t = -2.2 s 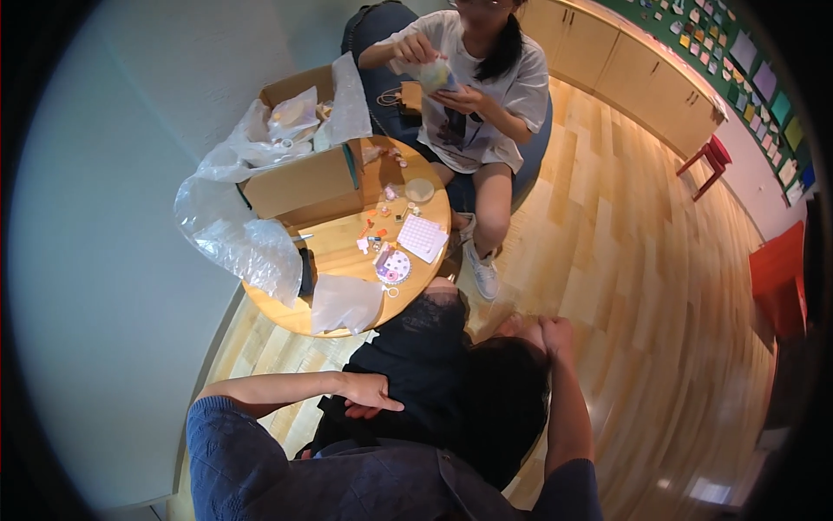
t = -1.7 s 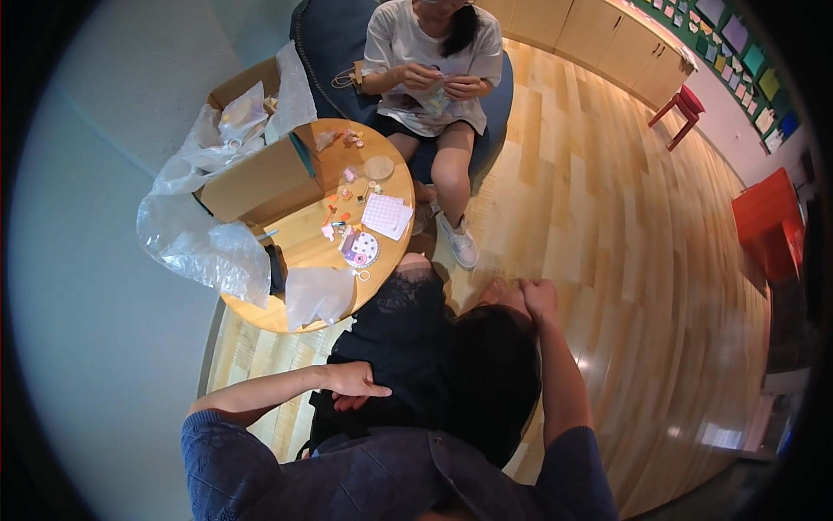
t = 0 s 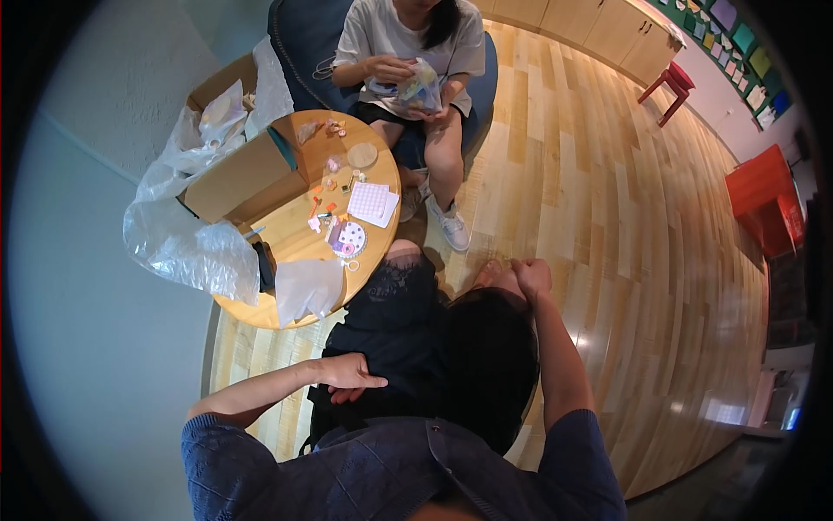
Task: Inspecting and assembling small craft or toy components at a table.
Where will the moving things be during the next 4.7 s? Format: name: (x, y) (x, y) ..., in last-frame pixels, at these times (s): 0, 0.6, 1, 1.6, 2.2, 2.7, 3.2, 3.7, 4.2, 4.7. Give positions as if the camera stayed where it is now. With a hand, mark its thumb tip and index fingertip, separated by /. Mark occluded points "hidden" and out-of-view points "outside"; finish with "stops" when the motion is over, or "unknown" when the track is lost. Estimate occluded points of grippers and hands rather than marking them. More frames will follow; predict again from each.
pale green lace ribbon: hidden hidden (403, 61) (403, 61) (403, 61) (403, 61) (403, 61) (403, 61) (265, 143) (216, 127)
right hand: (514, 262)/(520, 272) (513, 263)/(519, 274) (513, 263)/(519, 273) (513, 262)/(519, 274) (513, 262)/(519, 272) (514, 261)/(519, 271) (497, 254)/(503, 238) (392, 172)/(380, 140) (377, 172)/(364, 152) (336, 141)/(340, 116)

